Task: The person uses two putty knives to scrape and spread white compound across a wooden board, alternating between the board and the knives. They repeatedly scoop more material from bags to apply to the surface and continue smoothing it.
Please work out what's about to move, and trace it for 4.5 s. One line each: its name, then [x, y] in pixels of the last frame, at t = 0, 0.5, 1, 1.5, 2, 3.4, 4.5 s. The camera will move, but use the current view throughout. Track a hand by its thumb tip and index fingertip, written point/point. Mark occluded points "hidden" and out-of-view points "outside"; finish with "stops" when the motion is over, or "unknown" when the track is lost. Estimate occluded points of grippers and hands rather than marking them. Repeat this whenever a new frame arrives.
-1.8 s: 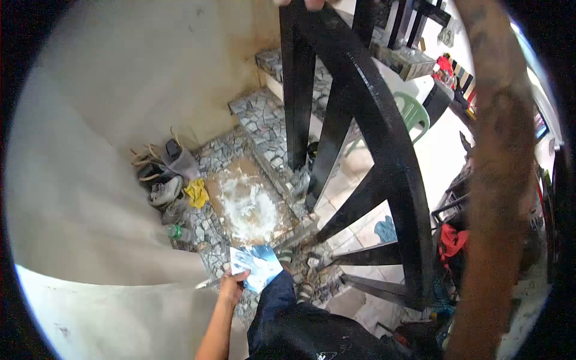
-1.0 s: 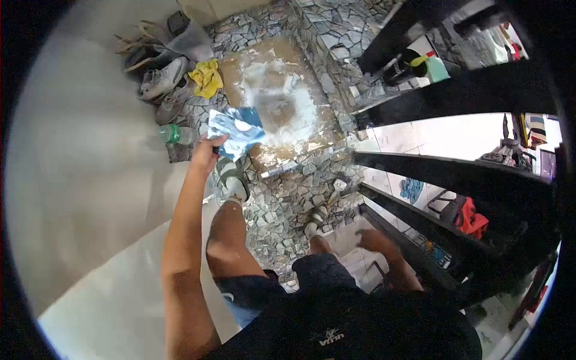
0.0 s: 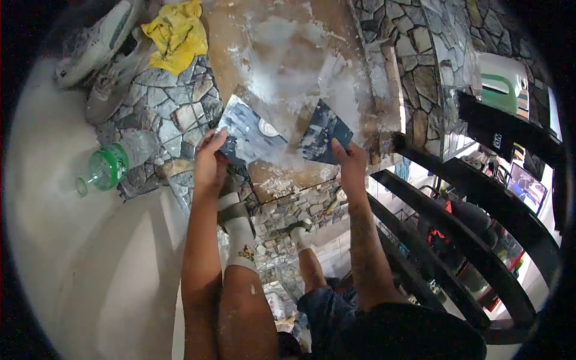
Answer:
wide metal putty knife: [248, 135] [267, 150] [269, 146] [276, 166] [280, 179] [282, 181] [282, 184]
dark blue putty knife: [324, 135] [313, 137] [295, 149] [319, 130] [311, 153] [293, 116] [303, 86]
left hand: [225, 133]/[229, 127] [253, 146]/[257, 148] [273, 157]/[270, 161] [269, 180]/[257, 180] [272, 181]/[264, 161] [270, 183]/[266, 162] [272, 183]/[265, 166]
right hand: [334, 142]/[331, 147] [324, 153]/[318, 133] [308, 164]/[298, 143] [330, 144]/[315, 121] [313, 169]/[303, 152] [300, 126]/[290, 111] [311, 92]/[308, 80]

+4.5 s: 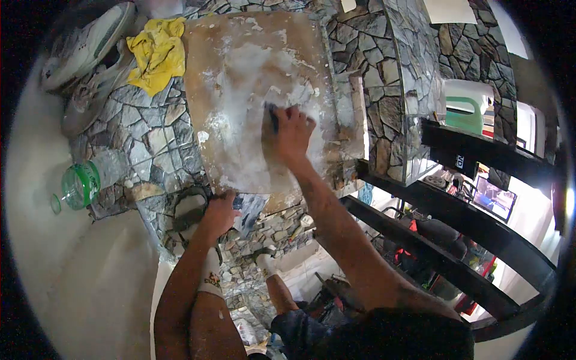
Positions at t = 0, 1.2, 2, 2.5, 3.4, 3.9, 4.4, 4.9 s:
dark blue putty knife: [273, 117] [315, 119] [316, 102] [287, 117] [310, 65] [300, 38] [281, 12] [265, 12]
right hand: [280, 123]/[278, 111] [324, 120]/[329, 116] [321, 101]/[328, 93] [296, 111]/[300, 102] [318, 61]/[326, 56] [304, 28]/[310, 25] [282, 4]/outside outside

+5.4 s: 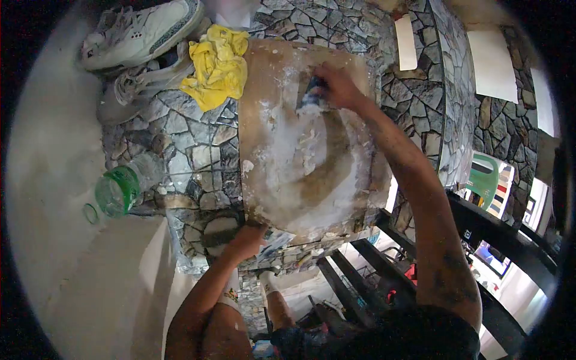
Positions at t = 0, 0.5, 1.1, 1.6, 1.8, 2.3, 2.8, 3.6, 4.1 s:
dark blue putty knife: [311, 92] [301, 116] [275, 115] [239, 151] [242, 137] [246, 153] [282, 141] [358, 127] [329, 118]
right hand: [314, 84]/[315, 65] [304, 119]/[306, 103] [271, 115]/[270, 95] [239, 149]/[227, 134] [241, 135]/[232, 120] [249, 153]/[235, 141] [283, 146]/[278, 127] [356, 119]/[368, 111] [330, 114]/[341, 104]

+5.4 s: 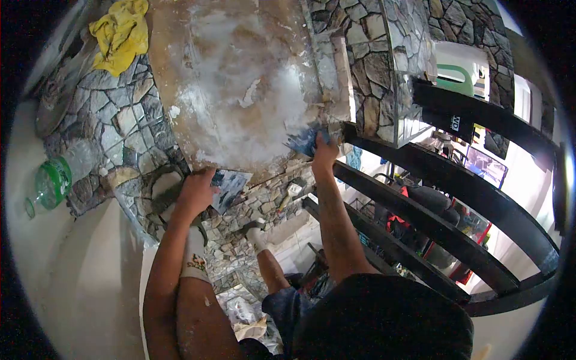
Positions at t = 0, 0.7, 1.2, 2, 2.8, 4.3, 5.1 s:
dark blue putty knife: [305, 140] [296, 140] [293, 125] [300, 96] [278, 110] [308, 136] [299, 131]
right hand: [316, 132]/[322, 131] [312, 133]/[315, 132] [305, 118]/[311, 119] [304, 86]/[310, 84] [287, 100]/[292, 95] [313, 124]/[315, 117] [305, 117]/[309, 109]

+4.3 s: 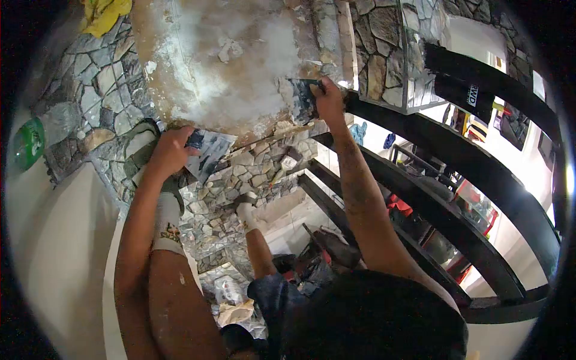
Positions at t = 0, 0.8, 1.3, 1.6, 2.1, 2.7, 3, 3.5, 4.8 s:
wide metal putty knife: [208, 151] [208, 152] [207, 151] [207, 152] [181, 100] [211, 46] [203, 52] [198, 71] [142, 93]
dark blue putty knife: [302, 99] [291, 89] [287, 88] [237, 60] [252, 73] [231, 59] [266, 59] [278, 57] [261, 80]
left hand: [195, 150]/[191, 128] [195, 149]/[192, 128] [196, 152]/[190, 134] [196, 153]/[190, 136] [181, 116]/[172, 102] [207, 64]/[200, 48] [203, 63]/[197, 54] [197, 100]/[195, 91] [136, 107]/[134, 110]
right hand: [309, 86]/[312, 79] [299, 75]/[304, 66] [295, 79]/[303, 79] [250, 46]/[260, 45] [258, 58]/[272, 61] [246, 54]/[253, 52] [280, 56]/[290, 58] [288, 60]/[303, 68] [265, 102]/[261, 97]

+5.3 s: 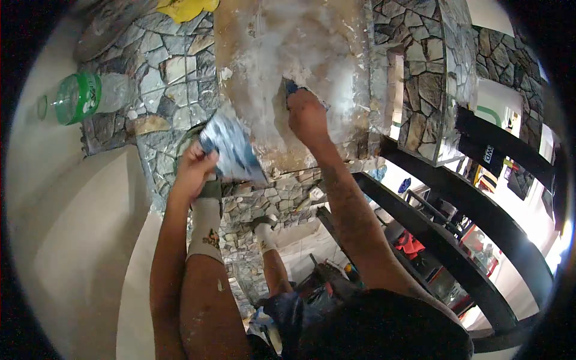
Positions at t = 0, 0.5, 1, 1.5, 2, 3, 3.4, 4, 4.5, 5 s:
wide metal putty knife: [230, 148] [207, 170] [204, 163] [184, 169] [198, 162] [204, 155] [209, 152] [210, 155] stops
dark blue putty knife: [291, 89] [265, 133] [263, 110] [235, 100] [258, 86] [305, 53] [351, 100] [341, 47] [332, 36] [361, 84]
left hand: [215, 152]/[214, 143] [196, 176]/[207, 163] [197, 170]/[206, 157] [185, 161]/[190, 168] [194, 165]/[202, 152] [199, 159]/[205, 157] [197, 160]/[209, 152] [198, 163]/[212, 157] [199, 161]/[211, 151] [204, 161]/[215, 152]
right hand: [291, 113]/[291, 111] [250, 150]/[246, 147] [250, 119]/[246, 115] [210, 121]/[211, 105] [234, 103]/[237, 87] [303, 61]/[308, 56] [360, 94]/[364, 93] [350, 34]/[355, 30] [331, 29]/[334, 20] [369, 75]/[374, 78]

